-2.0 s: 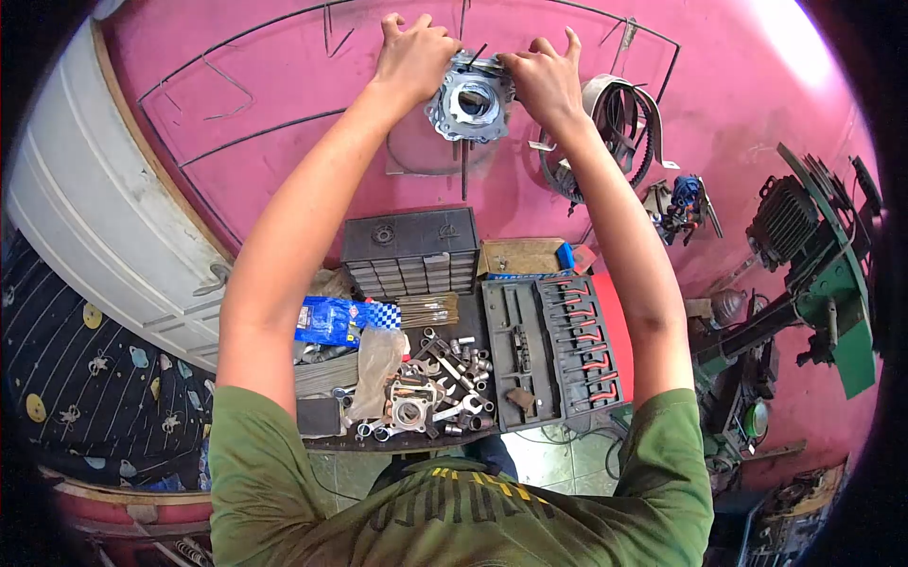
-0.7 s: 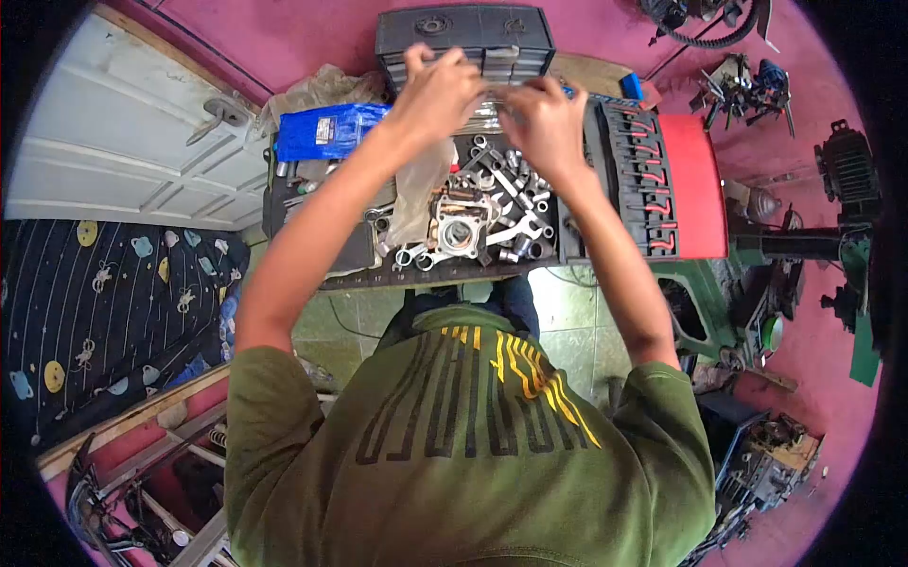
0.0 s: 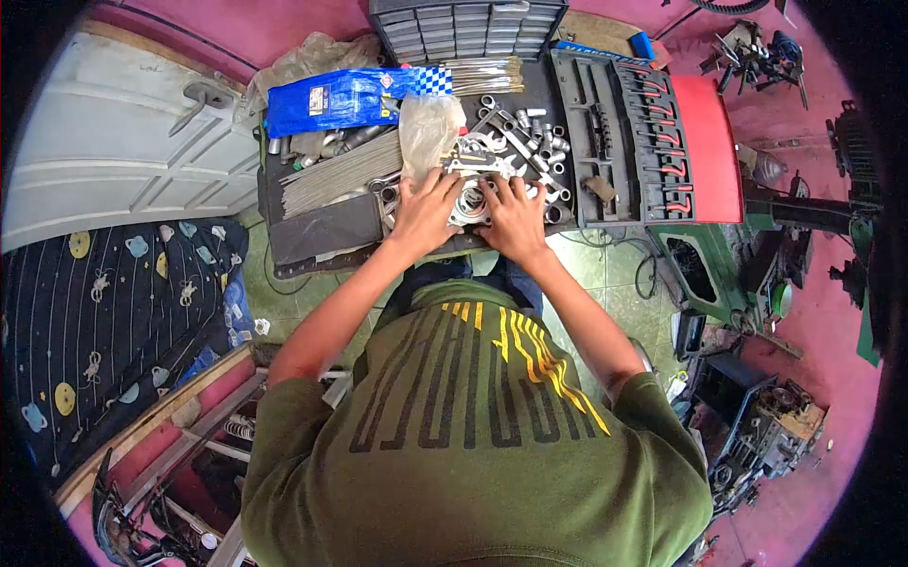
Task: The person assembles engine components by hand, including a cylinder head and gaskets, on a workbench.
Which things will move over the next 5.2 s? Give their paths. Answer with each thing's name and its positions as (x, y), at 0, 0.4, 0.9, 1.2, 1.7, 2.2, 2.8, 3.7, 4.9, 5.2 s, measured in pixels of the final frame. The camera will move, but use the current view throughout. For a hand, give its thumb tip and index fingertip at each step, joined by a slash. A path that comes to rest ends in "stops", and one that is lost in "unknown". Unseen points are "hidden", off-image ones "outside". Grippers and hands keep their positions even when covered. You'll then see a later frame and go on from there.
bright silver gasket with rectangular slot: (470, 198) (471, 197) (480, 181) (515, 101) outside hidden hidden hidden hidden hidden
left hand: (456, 229)/(461, 182) (457, 226)/(464, 179) (462, 207)/(471, 162) (490, 132)/(504, 83) outside unknown
right hand: (484, 229)/(484, 182) (490, 225)/(484, 182) (498, 212)/(497, 163) (532, 133)/(536, 83) outside unknown

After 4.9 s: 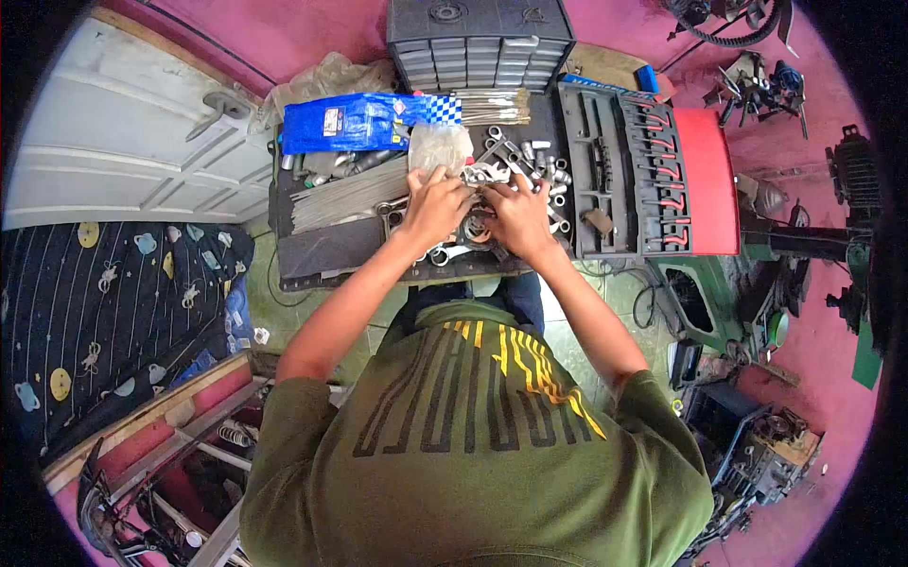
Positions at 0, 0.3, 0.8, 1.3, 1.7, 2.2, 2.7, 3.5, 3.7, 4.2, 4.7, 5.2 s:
dark gray cylinder gasket: (478, 224) (476, 216) (477, 215) (487, 206) (536, 118) outside hidden hidden hidden hidden hidden hidden
left hand: (470, 205)/(472, 193) (472, 249)/(468, 207) (468, 250)/(472, 207) (470, 226)/(480, 181) (508, 141)/(526, 94) outside unknown
right hand: (491, 215)/(485, 189) (493, 247)/(485, 202) (498, 248)/(488, 201) (507, 226)/(507, 182) (546, 148)/(558, 98) unknown

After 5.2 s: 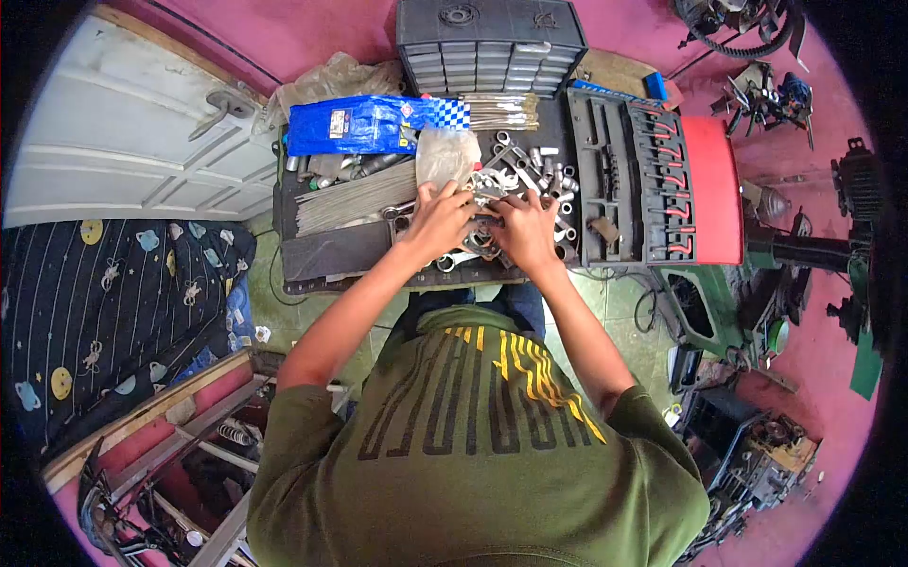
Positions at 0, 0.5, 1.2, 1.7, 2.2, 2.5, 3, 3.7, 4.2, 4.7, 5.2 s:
thin gray cylinder gasket: (484, 234) (484, 225) (485, 227) (542, 187) outside hidden hidden hidden hidden hidden hidden
left hand: (472, 227)/(476, 210) (461, 254)/(478, 216) (465, 254)/(476, 216) (513, 218)/(523, 176) (615, 1)/outside unknown
right hand: (494, 228)/(494, 207) (492, 263)/(496, 218) (501, 258)/(499, 219) (547, 217)/(542, 178) (676, 11)/outside unknown

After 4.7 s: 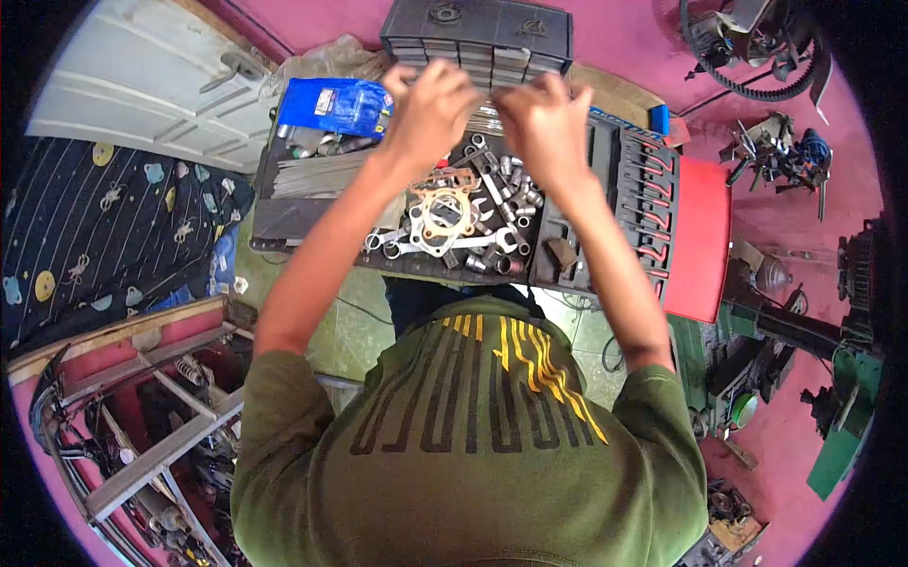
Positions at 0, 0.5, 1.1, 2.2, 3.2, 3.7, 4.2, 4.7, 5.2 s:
copper and cream gaskets: (444, 210) (446, 206) (448, 205) outside hidden hidden hidden hidden hidden
left hand: (469, 108)/(478, 99) (445, 238)/(444, 193) (439, 241)/(438, 191) outside unknown
right hand: (506, 115)/(499, 104) (468, 232)/(457, 191) (472, 236)/(459, 192) (629, 15)/outside unknown

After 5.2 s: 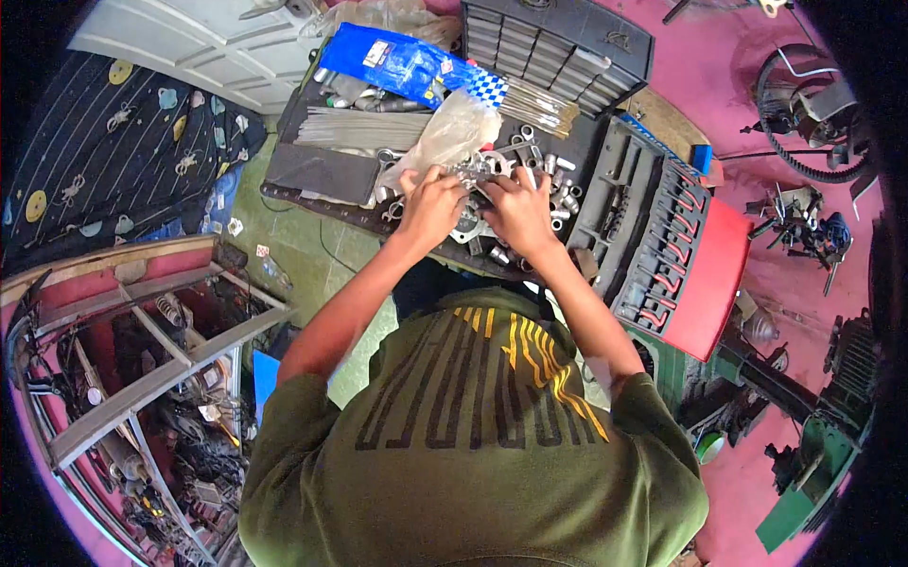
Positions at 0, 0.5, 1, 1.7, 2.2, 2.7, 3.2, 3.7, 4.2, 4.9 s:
silver gasket with pointed tab: (467, 217) (463, 211) (466, 215) (467, 225) (520, 186) (688, 48) hidden hidden hidden hidden
left hand: (461, 203)/(463, 198) (445, 233)/(464, 204) (440, 234)/(463, 199) (451, 251)/(466, 211) (492, 213)/(513, 166) (635, 70)/(674, 26) unknown
right hand: (485, 214)/(485, 191) (467, 243)/(480, 215) (474, 250)/(485, 213) (484, 253)/(486, 214) (530, 221)/(535, 173) (689, 97)/(711, 46) unknown

